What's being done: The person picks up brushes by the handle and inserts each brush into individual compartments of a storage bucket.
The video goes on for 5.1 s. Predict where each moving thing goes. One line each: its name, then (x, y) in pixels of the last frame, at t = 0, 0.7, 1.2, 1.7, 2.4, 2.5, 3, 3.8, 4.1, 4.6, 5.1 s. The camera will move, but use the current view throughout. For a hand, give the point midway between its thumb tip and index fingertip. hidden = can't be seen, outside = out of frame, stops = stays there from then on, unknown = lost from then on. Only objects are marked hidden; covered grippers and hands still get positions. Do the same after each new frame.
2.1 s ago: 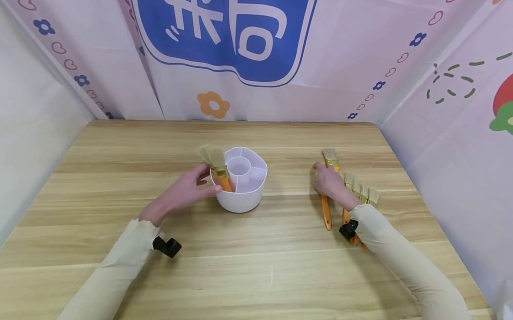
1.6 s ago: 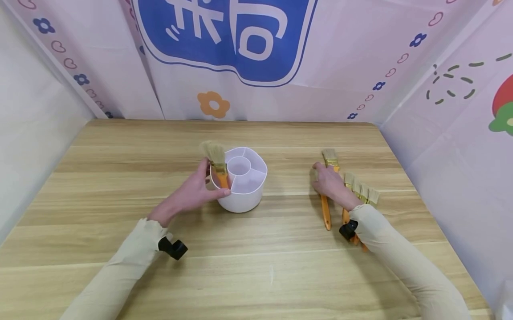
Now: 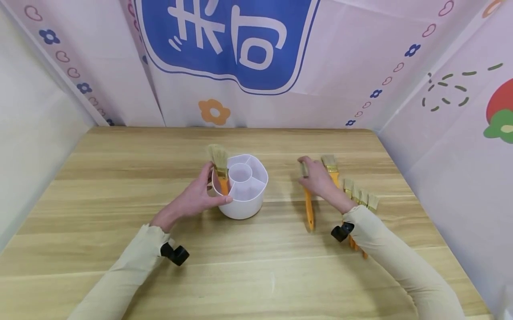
orange-handled paintbrush: (308, 196) (297, 188) (290, 185) (284, 182) (278, 173) (277, 173) (273, 167) (263, 168) (249, 179) (238, 184) (233, 189)
right hand: (292, 168) (283, 161) (277, 158) (273, 155) (271, 147) (271, 146) (272, 142) (259, 149) (238, 168) (224, 182) (217, 186)

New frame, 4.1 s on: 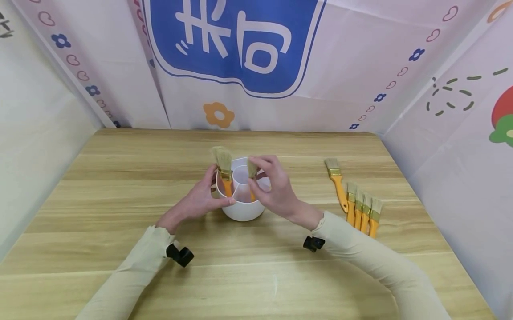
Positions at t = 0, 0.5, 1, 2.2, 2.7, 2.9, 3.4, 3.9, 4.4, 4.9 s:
orange-handled paintbrush: (252, 180) (242, 185) (237, 190) (235, 192) (239, 193) stops
right hand: (242, 169) (228, 183) (221, 187) (232, 189) (244, 183) (250, 179) (266, 173) (281, 176) (294, 180) (305, 179)

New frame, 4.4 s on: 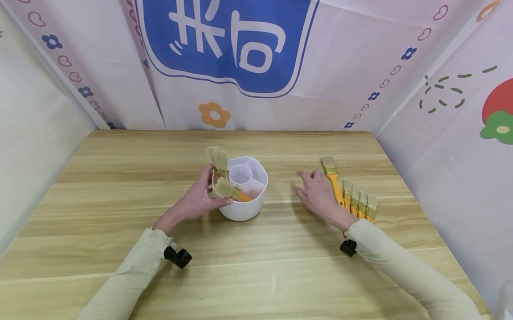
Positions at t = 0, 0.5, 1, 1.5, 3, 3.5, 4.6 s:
orange-handled paintbrush: (334, 180) (334, 180) (334, 180) (331, 180) (330, 178) (330, 180) (312, 184)
right hand: (290, 180) (302, 178) (309, 175) (316, 170) (317, 165) (315, 164) (301, 165)

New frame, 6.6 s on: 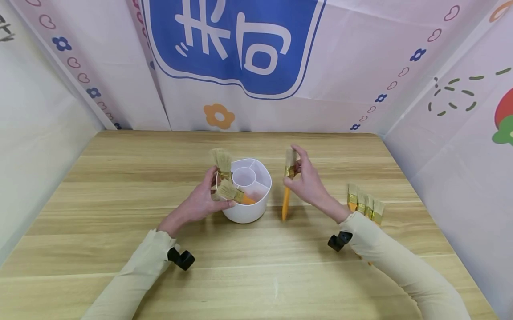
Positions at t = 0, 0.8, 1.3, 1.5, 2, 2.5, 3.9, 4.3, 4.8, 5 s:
orange-handled paintbrush: (288, 184) (281, 183) (275, 179) (273, 177) (272, 173) (275, 165) (246, 190) stops
right hand: (282, 163) (274, 162) (269, 157) (268, 155) (271, 149) (277, 143) (234, 189) (231, 191) (249, 182) (256, 180)

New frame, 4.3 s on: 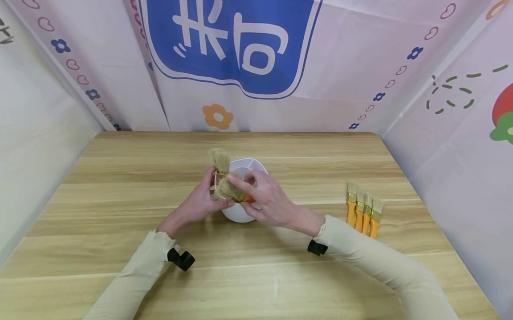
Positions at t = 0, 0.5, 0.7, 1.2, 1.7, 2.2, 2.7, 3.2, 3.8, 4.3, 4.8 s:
orange-handled paintbrush: (240, 191) (225, 183) stops
orange-handled paintbrush: (351, 212) (351, 212) (351, 212) (351, 212) (351, 212) (351, 212) (351, 212) (351, 212) (345, 211) (340, 202) (339, 189)
right hand: (229, 191) (247, 181) (255, 180) (270, 177) (283, 176) (295, 176) (309, 176) (332, 177) (339, 180) (334, 179) (333, 175)

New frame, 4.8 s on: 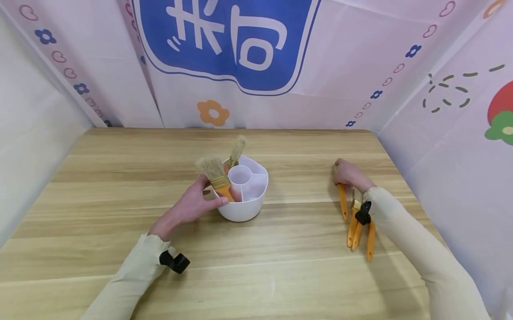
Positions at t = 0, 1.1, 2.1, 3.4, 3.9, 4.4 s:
orange-handled paintbrush: (341, 190) (331, 179) (320, 177) (299, 182) (292, 180) (289, 179)
right hand: (330, 173) (321, 165) (310, 156) (290, 157) (284, 155) (282, 153)

